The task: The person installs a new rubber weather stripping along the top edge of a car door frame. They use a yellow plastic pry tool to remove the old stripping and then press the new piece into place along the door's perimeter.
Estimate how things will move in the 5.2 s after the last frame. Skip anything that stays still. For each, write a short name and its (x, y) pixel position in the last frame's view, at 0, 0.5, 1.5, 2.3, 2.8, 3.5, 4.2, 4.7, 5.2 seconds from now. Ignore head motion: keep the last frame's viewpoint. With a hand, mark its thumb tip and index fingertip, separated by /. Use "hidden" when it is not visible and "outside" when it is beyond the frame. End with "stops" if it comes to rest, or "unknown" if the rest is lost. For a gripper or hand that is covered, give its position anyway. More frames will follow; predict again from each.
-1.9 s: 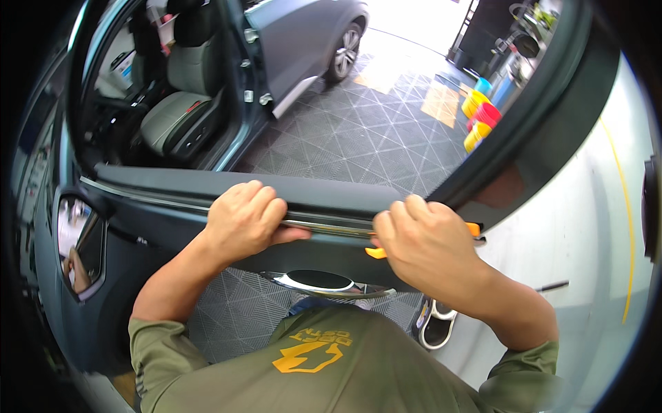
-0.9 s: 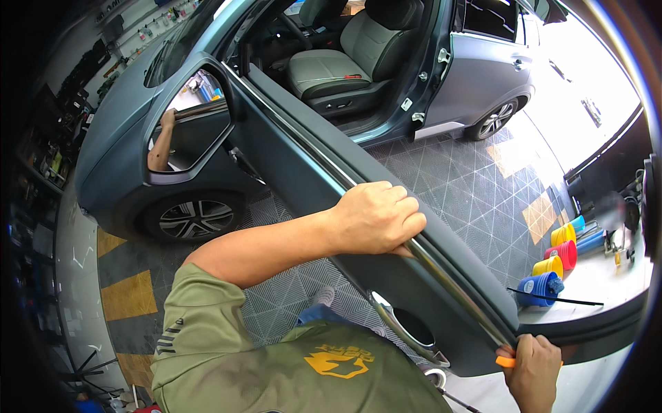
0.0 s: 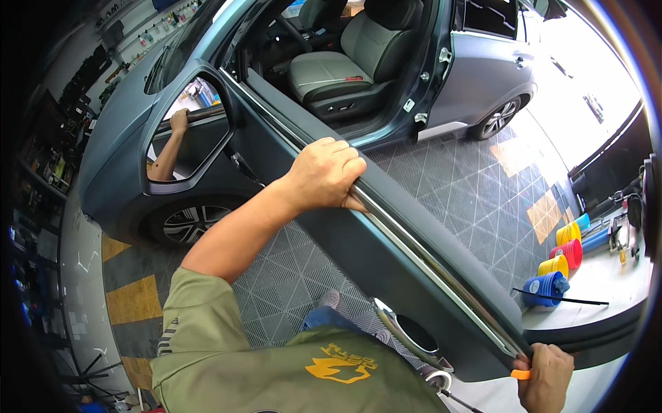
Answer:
yellow-orange plastic pry tool: (525, 374) (504, 370) (396, 212) (369, 228) (370, 226) (374, 229) (385, 225) (394, 163) (250, 67)
long chrome and rubber weather strip: (362, 196) (351, 206) (291, 132) (281, 126) (277, 125) (279, 124) (281, 124) (264, 100) (261, 92)
left hand: (366, 201)/(350, 173) (321, 213)/(304, 196) (226, 76)/(231, 72) (220, 74)/(223, 72) (218, 75)/(220, 71) (216, 78)/(220, 69) (240, 76)/(232, 54) (250, 82)/(236, 39) (248, 82)/(233, 42)
right hand: (519, 360)/(530, 356) (502, 356)/(514, 342) (384, 203)/(398, 208) (362, 217)/(379, 219) (362, 220)/(378, 218) (370, 222)/(382, 217) (373, 218)/(388, 214) (355, 163)/(387, 166) (247, 72)/(253, 82)

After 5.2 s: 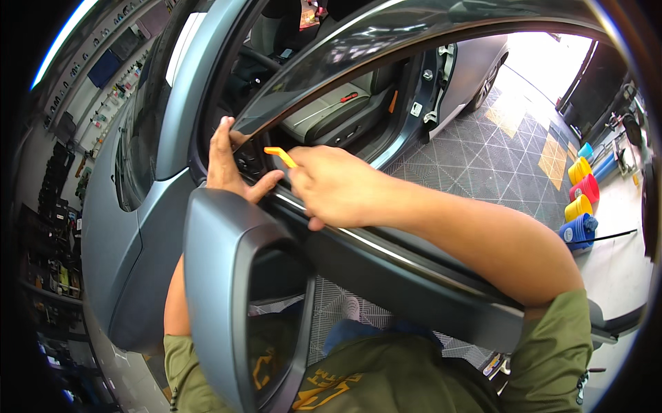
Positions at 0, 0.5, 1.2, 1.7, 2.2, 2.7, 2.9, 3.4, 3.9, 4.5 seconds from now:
yellow-orange plastic pry tool: (287, 159) (271, 155) (260, 151) (258, 147) (273, 164) (263, 170) (264, 172) (260, 170) (255, 167) (265, 178)
left hand: (273, 169)/(227, 114) (271, 169)/(223, 119) (272, 167)/(224, 118) (272, 172)/(225, 117) (237, 150)/(223, 152) (247, 149)/(226, 153) (247, 147)/(226, 156) (243, 150)/(223, 158) (240, 152)/(228, 150) (229, 154)/(220, 153)
right hand: (290, 173)/(298, 181) (280, 178)/(293, 173) (278, 182)/(283, 171) (283, 181)/(289, 168) (296, 191)/(294, 183) (288, 199)/(286, 192) (285, 203)/(286, 199) (276, 195)/(280, 194) (270, 199)/(274, 198) (274, 196)/(271, 199)

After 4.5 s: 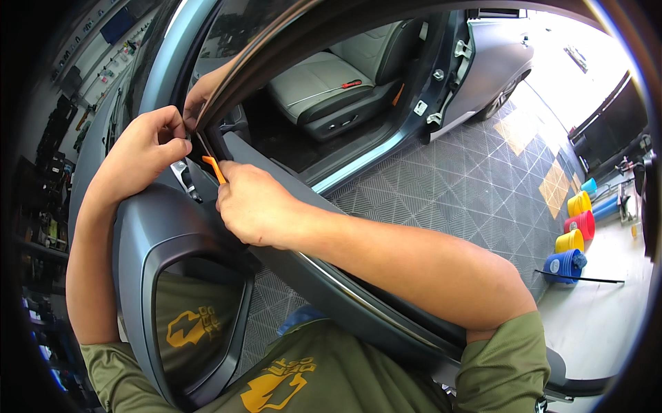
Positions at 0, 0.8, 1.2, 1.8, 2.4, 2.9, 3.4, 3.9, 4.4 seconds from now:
yellow-orange plastic pry tool: (218, 172) (217, 173) (216, 171) (215, 166) (217, 163) (222, 161) (275, 117) (218, 128) (149, 150)
blue-grey car door with side mirror: (316, 294) (316, 294) (316, 294) (316, 294) (316, 294) (316, 294) (316, 294) (223, 242) (213, 226)
left hand: (182, 147)/(174, 145) (178, 152)/(175, 144) (182, 143)/(177, 142) (189, 150)/(190, 143) (192, 149)/(192, 144) (175, 146)/(195, 127) (196, 139)/(214, 126) (192, 135)/(222, 121) (194, 128)/(204, 119)
right hand: (223, 193)/(224, 194) (223, 187)/(220, 193) (225, 178)/(225, 187) (217, 179)/(223, 184) (224, 173)/(234, 179) (224, 167)/(238, 171) (241, 160)/(253, 163) (255, 171)/(267, 162) (128, 182)/(149, 139)

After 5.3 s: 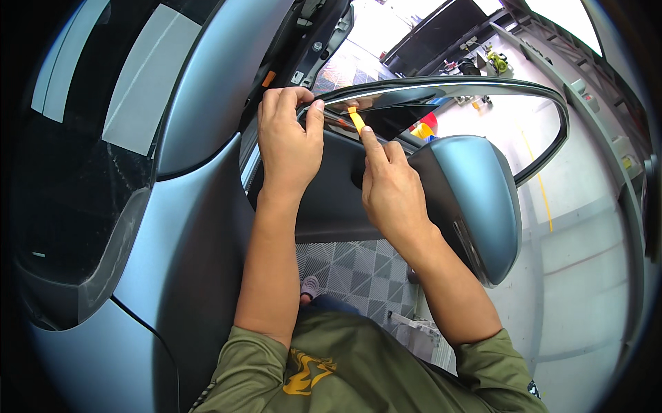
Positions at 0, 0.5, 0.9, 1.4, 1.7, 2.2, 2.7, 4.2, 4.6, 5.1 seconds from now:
yellow-orange plastic pry tool: (359, 123) (353, 116) (358, 112) (363, 107) (396, 107) (439, 78) (465, 90) (494, 287) (498, 271) (505, 233)
black triangular trim cover: (393, 120) (393, 120) (393, 120) (393, 120) (393, 120) (393, 119) (393, 133) (489, 278) (497, 266) (504, 231)
blue-grey car door with side mirror: (346, 201) (354, 219) (354, 219) (354, 219) (354, 219) (374, 215) (437, 198) stops
left hand: (318, 101)/(310, 96) (316, 102)/(308, 100) (319, 107)/(315, 104) (326, 114)/(324, 103) (340, 123)/(338, 108) (368, 132)/(361, 110) (367, 147)/(367, 129) (480, 275)/(485, 283) (491, 263)/(493, 271) (500, 230)/(505, 237)
right hand: (370, 166)/(371, 131) (364, 152)/(368, 143) (363, 134)/(367, 132) (398, 117)/(397, 113) (423, 121)/(426, 118) (447, 100)/(437, 92) (461, 102)/(449, 90) (492, 288)/(491, 283) (495, 269)/(494, 269) (504, 232)/(501, 231)

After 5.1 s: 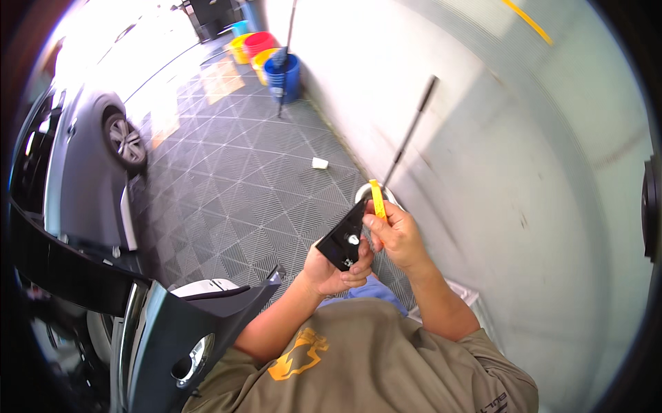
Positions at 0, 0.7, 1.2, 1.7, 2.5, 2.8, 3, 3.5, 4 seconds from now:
yellow-orange plastic pry tool: (379, 202) (287, 79) (228, 95) (134, 157) (98, 263) (86, 293) (97, 299) (101, 303) (100, 305)
black triangular trim cover: (344, 239) (262, 99) (214, 117) (135, 178) (96, 306) (86, 380) hidden hidden hidden
left hand: (341, 232)/(362, 249) (249, 103)/(275, 100) (219, 121)/(224, 122) (143, 181)/(148, 179) (103, 310)/(104, 310) (89, 378)/(92, 385) unknown
right hand: (365, 215)/(361, 211) (278, 80)/(280, 82) (224, 101)/(223, 102) (136, 163)/(135, 164) (98, 265)/(100, 268) (87, 293)/(90, 296) (98, 299)/(100, 301) (102, 304)/(104, 305) (101, 305)/(103, 307)

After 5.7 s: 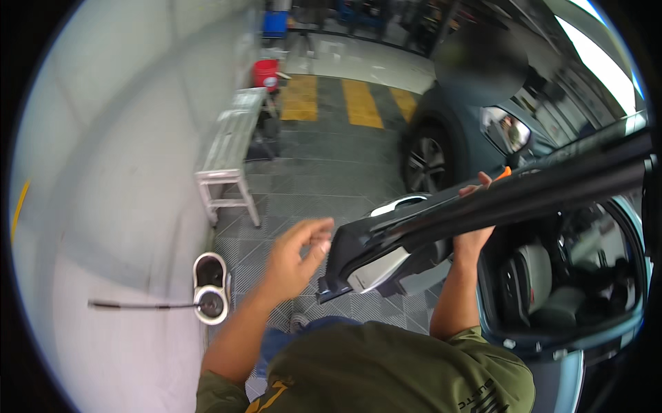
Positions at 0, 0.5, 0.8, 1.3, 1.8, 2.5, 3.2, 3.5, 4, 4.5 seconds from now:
yellow-orange plastic pry tool: (501, 177) (509, 239) (479, 312) (458, 279) (421, 229) (379, 188) (380, 206) (373, 209) (410, 211) (484, 176)
long chrome and rubber weather strip: hidden (478, 159) (477, 186) (499, 164) (482, 196) (493, 182) (490, 184) (490, 184) (494, 182) (509, 185)
blue-grey car door with side mirror: (409, 237) (460, 212) (458, 204) (466, 190) stops
left hand: (325, 244)/(327, 223) (432, 240)/(445, 234) (425, 252)/(440, 240) (451, 185)/(469, 191) (434, 194)/(444, 197) (515, 176)/(513, 180) (514, 181)/(514, 184) (514, 178)/(512, 181) (513, 176)/(512, 182) (472, 159)/(472, 165)
right hand: (475, 188)/(476, 177) (501, 235)/(506, 227) (478, 306)/(487, 302) (330, 396)/(350, 412) (412, 217)/(416, 228) (391, 217)/(405, 217) (397, 225)/(397, 226) (396, 229)/(390, 237) (424, 220)/(424, 232) (489, 178)/(495, 185)

